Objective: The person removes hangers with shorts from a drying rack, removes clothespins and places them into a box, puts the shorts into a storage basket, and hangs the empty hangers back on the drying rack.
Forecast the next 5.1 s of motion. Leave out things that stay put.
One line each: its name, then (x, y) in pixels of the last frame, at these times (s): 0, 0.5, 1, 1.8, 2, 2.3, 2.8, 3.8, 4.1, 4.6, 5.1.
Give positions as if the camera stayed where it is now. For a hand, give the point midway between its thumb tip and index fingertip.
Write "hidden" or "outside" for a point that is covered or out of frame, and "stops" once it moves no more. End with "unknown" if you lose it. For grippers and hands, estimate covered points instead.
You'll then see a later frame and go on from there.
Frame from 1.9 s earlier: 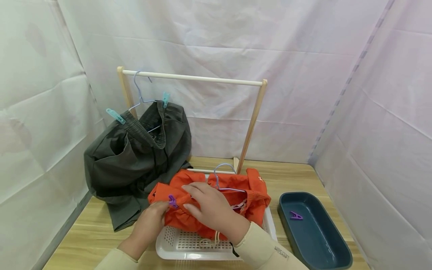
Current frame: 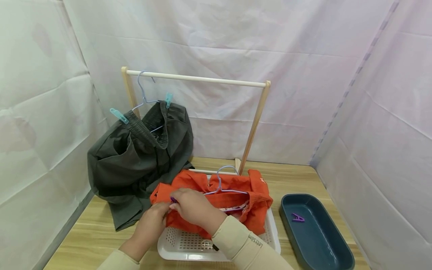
purple clothespin: (173, 200) (173, 200) (174, 202) (175, 203) (176, 200) (176, 193) (177, 194) (196, 207) (204, 207) (219, 205) (237, 201)
right hand: (169, 205) (169, 206) (169, 205) (171, 198) (171, 196) (171, 195) (172, 197) (192, 209) (200, 209) (215, 207) (233, 203)

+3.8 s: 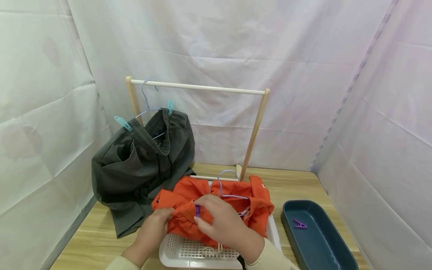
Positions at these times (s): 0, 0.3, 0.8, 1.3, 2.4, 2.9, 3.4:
purple clothespin: (198, 211) (205, 211) (220, 209) (238, 205) (272, 201) (284, 203) (296, 207)
right hand: (194, 214) (201, 213) (217, 211) (234, 207) (270, 203) (281, 207) (292, 210)

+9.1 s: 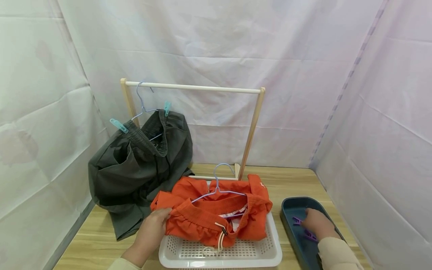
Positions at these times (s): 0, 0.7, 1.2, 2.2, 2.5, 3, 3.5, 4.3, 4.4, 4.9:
left hand: (170, 216) (169, 217) (169, 217) (169, 217) (169, 217) (169, 219) (169, 220) (175, 218) (177, 218) (186, 214)
right hand: (305, 219) (295, 206) (283, 199) (246, 197) (240, 198) (233, 200) stops

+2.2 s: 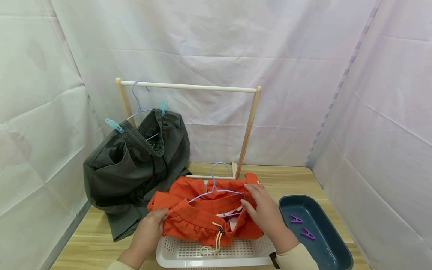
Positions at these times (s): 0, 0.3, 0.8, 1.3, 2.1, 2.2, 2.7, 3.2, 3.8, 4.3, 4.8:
lavender wire hanger: (215, 191) (215, 191) (215, 191) (215, 193) (215, 195) (215, 195) (217, 196) (217, 198) (222, 196) (233, 189) (243, 185)
left hand: (166, 217) (166, 217) (166, 219) (166, 220) (172, 219) (175, 218) (184, 214) (186, 216) (184, 212) (175, 201) (169, 195)
right hand: (244, 196) (237, 197) (230, 199) (230, 198) (230, 199) (230, 199) (231, 200) (233, 203) (240, 202) (249, 197) (259, 194)

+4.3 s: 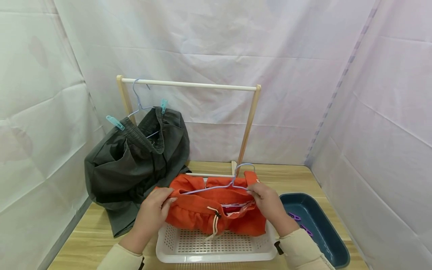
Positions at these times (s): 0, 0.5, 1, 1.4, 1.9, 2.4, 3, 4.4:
lavender wire hanger: (232, 187) (242, 183) (251, 180) (258, 175) (257, 177) (251, 181) (246, 184) (234, 193)
left hand: (175, 198) (170, 192) (167, 187) (167, 188) (176, 198) (182, 207) (187, 215) (184, 206)
right hand: (248, 195) (258, 191) (265, 190) (270, 188) (269, 189) (265, 192) (261, 194) (252, 200)

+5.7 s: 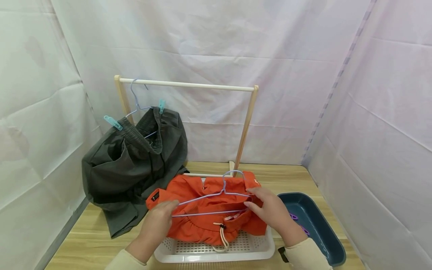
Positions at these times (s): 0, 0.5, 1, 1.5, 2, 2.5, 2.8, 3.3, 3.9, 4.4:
lavender wire hanger: (223, 194) (219, 193) (216, 195) (211, 197) (203, 197) (198, 197) (191, 195) (187, 196) (180, 192) (184, 188)
left hand: (174, 210) (170, 209) (165, 210) (159, 210) (150, 207) (146, 205) (139, 205) (132, 207) (126, 208) (131, 207)
right hand: (246, 199) (250, 202) (246, 203) (246, 206) (247, 210) (247, 212) (247, 214) (247, 219) (242, 231) (239, 237)

